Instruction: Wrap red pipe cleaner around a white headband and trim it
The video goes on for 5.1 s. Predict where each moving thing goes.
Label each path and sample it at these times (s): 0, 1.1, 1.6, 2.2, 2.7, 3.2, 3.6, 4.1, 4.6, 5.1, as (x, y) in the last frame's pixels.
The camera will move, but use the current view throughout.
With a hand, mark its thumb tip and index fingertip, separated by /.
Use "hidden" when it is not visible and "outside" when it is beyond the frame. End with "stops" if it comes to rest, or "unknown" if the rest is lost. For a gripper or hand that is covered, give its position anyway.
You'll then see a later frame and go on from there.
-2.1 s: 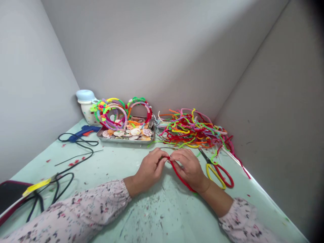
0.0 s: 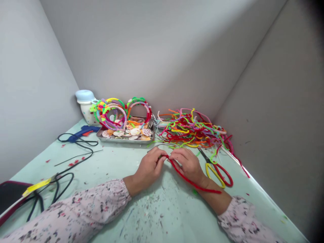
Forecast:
red pipe cleaner: (188, 181) (192, 174) (191, 169) (190, 163) (187, 158) (187, 159) (187, 157) stops

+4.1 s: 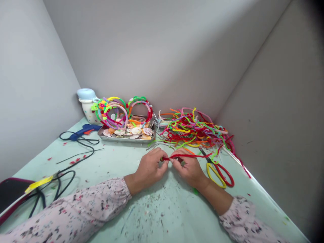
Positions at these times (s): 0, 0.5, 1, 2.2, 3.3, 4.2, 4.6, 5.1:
red pipe cleaner: (188, 156) (187, 156) (187, 156) (184, 152) (183, 151) (182, 149) (181, 151) (178, 145)

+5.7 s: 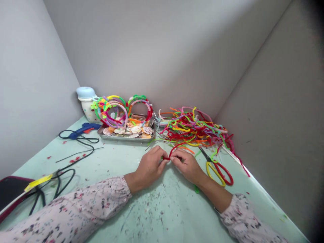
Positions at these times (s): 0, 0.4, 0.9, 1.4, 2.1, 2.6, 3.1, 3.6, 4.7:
red pipe cleaner: (178, 145) (177, 146) (178, 146) (175, 142) (173, 142) (173, 144) (174, 145) (167, 156) (168, 155)
right hand: (172, 157)/(171, 162) (171, 157)/(171, 159) (172, 156)/(171, 158) (173, 156)/(171, 154) (172, 156)/(169, 155) (171, 156)/(169, 154) (171, 156)/(168, 156) (172, 155)/(169, 157) (175, 151)/(172, 149)

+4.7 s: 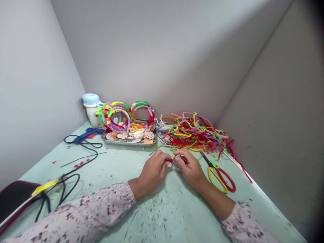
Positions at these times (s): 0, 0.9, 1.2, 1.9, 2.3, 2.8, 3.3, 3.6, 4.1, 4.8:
red pipe cleaner: (170, 161) (168, 162) (173, 167) (179, 171) (179, 176) (184, 184) (187, 180) (188, 188) (190, 189) (192, 183)
left hand: (167, 162)/(172, 161) (162, 152)/(165, 154) (162, 152)/(165, 156) (164, 155)/(167, 158) (163, 154)/(166, 158) (164, 156)/(168, 159) (165, 157)/(169, 160) (167, 159)/(171, 162) stops
right hand: (177, 157)/(174, 155) (175, 168)/(169, 160) (178, 163)/(171, 160) (174, 165)/(174, 170) (175, 167)/(171, 171) (171, 170)/(169, 169) (173, 164)/(173, 162) (175, 165)/(171, 162) (176, 164)/(172, 163) (177, 163)/(173, 162)

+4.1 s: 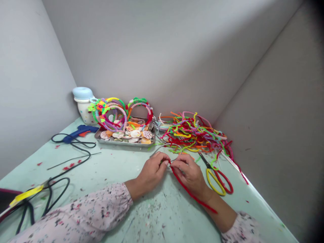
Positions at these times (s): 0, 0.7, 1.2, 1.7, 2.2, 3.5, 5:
red pipe cleaner: (190, 194) (192, 188) (192, 189) (194, 177) (194, 175) (184, 153) (184, 158)

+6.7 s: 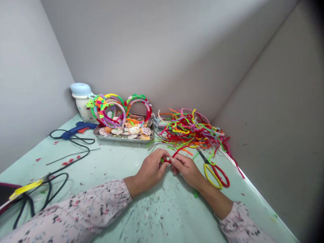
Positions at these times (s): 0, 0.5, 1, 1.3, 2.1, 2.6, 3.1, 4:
red pipe cleaner: (179, 149) (179, 148) (185, 146) (191, 152) (188, 159) (189, 158) (190, 160) (193, 164)
thin white headband with green-wrapped end: (164, 144) (164, 145) (174, 141) (179, 136) (177, 131) (169, 132) (173, 130) (179, 131)
left hand: (166, 163)/(169, 159) (167, 163)/(170, 160) (169, 164)/(172, 158) (172, 161)/(168, 171) (167, 155)/(164, 167) (171, 161)/(163, 171) (170, 160)/(165, 170) (167, 157)/(166, 168)
right hand: (172, 159)/(173, 167) (173, 159)/(174, 167) (178, 154)/(179, 161) (176, 161)/(174, 162) (172, 163)/(170, 162) (170, 165)/(169, 166) (172, 163)/(170, 162) (174, 162)/(168, 159)

